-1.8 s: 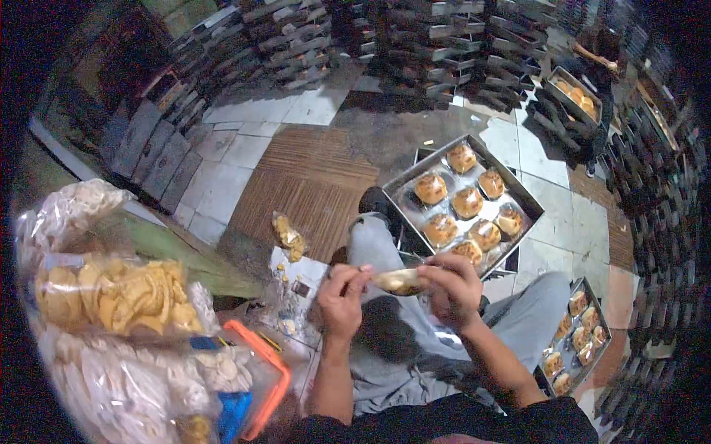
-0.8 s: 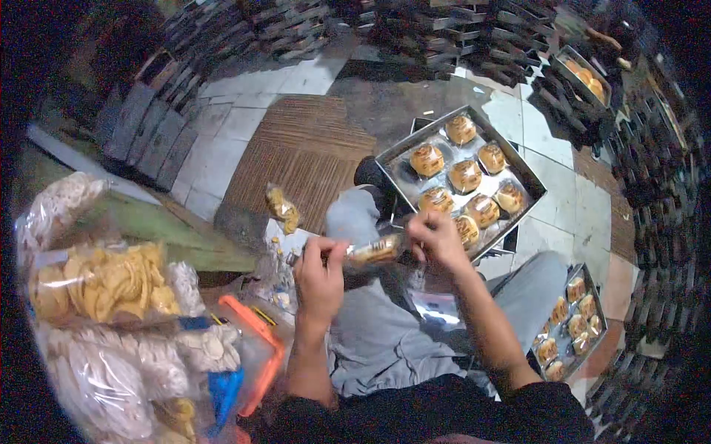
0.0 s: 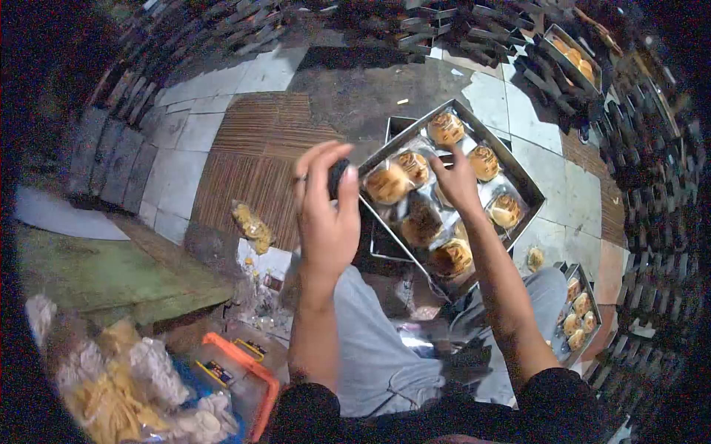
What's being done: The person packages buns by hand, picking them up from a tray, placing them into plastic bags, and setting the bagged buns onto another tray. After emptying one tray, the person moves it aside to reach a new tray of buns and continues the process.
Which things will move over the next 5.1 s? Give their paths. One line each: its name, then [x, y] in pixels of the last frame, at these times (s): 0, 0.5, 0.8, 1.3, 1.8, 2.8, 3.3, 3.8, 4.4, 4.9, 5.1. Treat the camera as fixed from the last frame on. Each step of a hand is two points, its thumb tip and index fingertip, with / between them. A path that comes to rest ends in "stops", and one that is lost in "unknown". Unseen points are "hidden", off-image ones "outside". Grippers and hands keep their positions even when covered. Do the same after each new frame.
bagged bun: [387, 183] [384, 184] [563, 304] stops
metal tray of bagged buns: [447, 198] [447, 198] [447, 193] [536, 175] [588, 314] [575, 329] stops
clear printed plastic bag: hidden hidden hidden hidden hidden hidden hidden [416, 333] [423, 343] [460, 355] [469, 352]
left hand: [348, 176]/[341, 152] [407, 204]/[396, 188] [436, 267]/[431, 253] outside outside [486, 438]/[479, 435] [404, 307]/[396, 301] [416, 346]/[417, 332] [424, 347]/[424, 338] [454, 340]/[449, 335] [468, 329]/[475, 322]
right hand: [428, 160]/[443, 145] [431, 174]/[457, 146] [465, 282]/[485, 273] [522, 294]/[523, 298] [555, 386]/[566, 379] [562, 368]/[568, 370] [421, 335]/[423, 324] [437, 339]/[439, 330] [432, 349]/[434, 342] [473, 350]/[478, 341] [480, 353]/[486, 336]

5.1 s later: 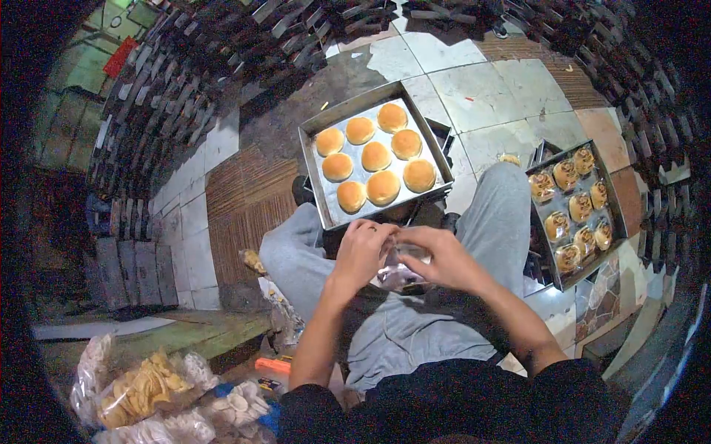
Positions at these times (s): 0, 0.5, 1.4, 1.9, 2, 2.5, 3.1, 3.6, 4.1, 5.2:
round golden bun: [375, 157] [375, 157] [408, 161] [317, 233] [324, 220] [327, 206] [307, 263] [314, 263] [321, 261] [375, 155]
clear printed plastic bag: [400, 264] [376, 211] [315, 190] [309, 208] [318, 207] [338, 205] [314, 259] [326, 262] [325, 260] [375, 155]
left hand: [392, 245]/[394, 235] [378, 234]/[369, 210] [277, 188]/[296, 176] [274, 218]/[296, 202] [286, 222]/[306, 201] [291, 218]/[310, 196] [276, 270]/[266, 262] [257, 278]/[251, 276] [266, 263]/[263, 269] [383, 265]/[380, 267]
right hand: [405, 260]/[404, 242] [370, 257]/[353, 210] [412, 153]/[407, 154] [336, 252]/[314, 228] [332, 247]/[308, 228] [364, 262]/[367, 261] [302, 252]/[300, 247] [295, 264]/[291, 255] [306, 230]/[310, 231] [402, 278]/[401, 273]

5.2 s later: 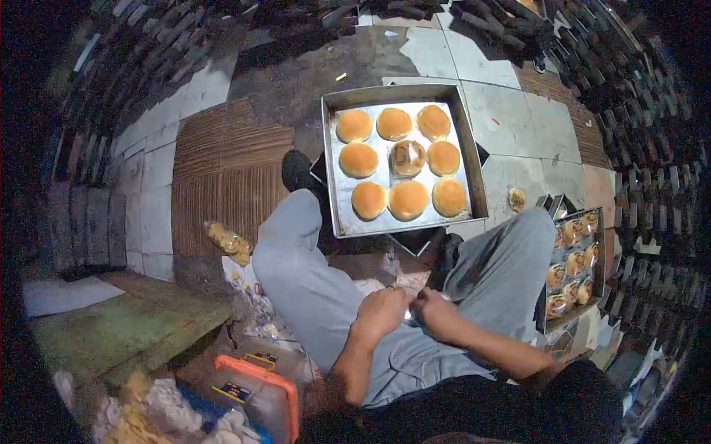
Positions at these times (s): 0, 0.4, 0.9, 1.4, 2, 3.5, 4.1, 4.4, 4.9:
round golden bun: [449, 198] [449, 198] [449, 198] [445, 194] [448, 226] [400, 274] [360, 223] [331, 233] [325, 297]
clear printed plastic bag: hidden [409, 300] [420, 248] [324, 217] [342, 217] [348, 224] [360, 223] [332, 230] [324, 288]
left hand: [409, 298]/[401, 296] [424, 310]/[416, 296] [446, 301]/[456, 273] [305, 215]/[294, 205] [334, 226]/[338, 208] [328, 253]/[356, 219] [341, 240]/[365, 211] [310, 258]/[334, 227] [298, 324]/[285, 314]
right hand: [421, 310]/[420, 304] [438, 315]/[431, 305] [426, 314]/[426, 270] [444, 188]/[456, 181] [476, 222]/[459, 218] [427, 320]/[425, 303] [386, 296]/[381, 282] [425, 350]/[419, 342] [356, 302]/[347, 292]

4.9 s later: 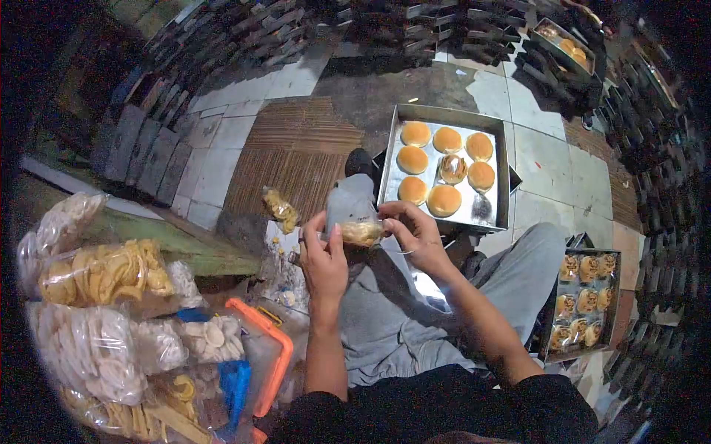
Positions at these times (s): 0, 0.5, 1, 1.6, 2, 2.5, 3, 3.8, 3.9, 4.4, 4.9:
round golden bun: [361, 232] [365, 234] [362, 212] [358, 237] [416, 230] [482, 207] stops
round golden bun: [443, 200] [443, 200] [443, 200] [443, 200] [443, 200] [443, 200] [443, 200] [443, 200] [443, 200] [443, 198] [483, 212]
clear printed plastic bag: [361, 232] [368, 236] [365, 214] [358, 237] [415, 231] [482, 207] stops
clear printed plastic bag: hidden hidden hidden hidden hidden [432, 275] [447, 273] [452, 198] [456, 188] [359, 177] [390, 189]
left hand: [337, 228]/[329, 223] [332, 230]/[328, 230] [327, 208]/[322, 214] [332, 246]/[329, 253] [416, 256]/[417, 234] [431, 266]/[426, 266] [440, 271]/[439, 265] [379, 169]/[365, 164] [382, 170]/[370, 165] [341, 165]/[353, 161] [369, 175]/[384, 165]
right hand: [387, 223]/[382, 216] [399, 217]/[402, 214] [391, 189]/[393, 194] [388, 227]/[387, 237] [434, 218]/[428, 218] [445, 278]/[452, 278] [457, 270]/[457, 258] [451, 213]/[458, 198] [456, 204]/[459, 189] [448, 193]/[454, 192] [502, 203]/[495, 194]

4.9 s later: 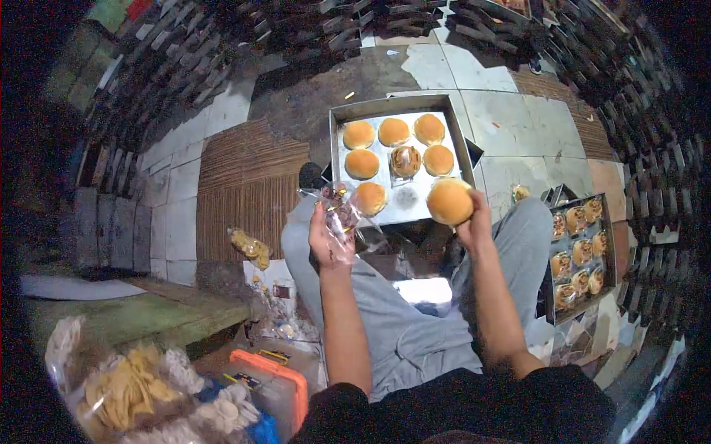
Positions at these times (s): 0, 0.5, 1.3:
round golden bun: [450, 202] [365, 251] [340, 216]
left hand: [315, 207]/[329, 190] [312, 211]/[332, 201] [312, 224]/[333, 205]
right hand: [468, 191]/[458, 181] [386, 287]/[377, 265] [391, 319]/[393, 317]

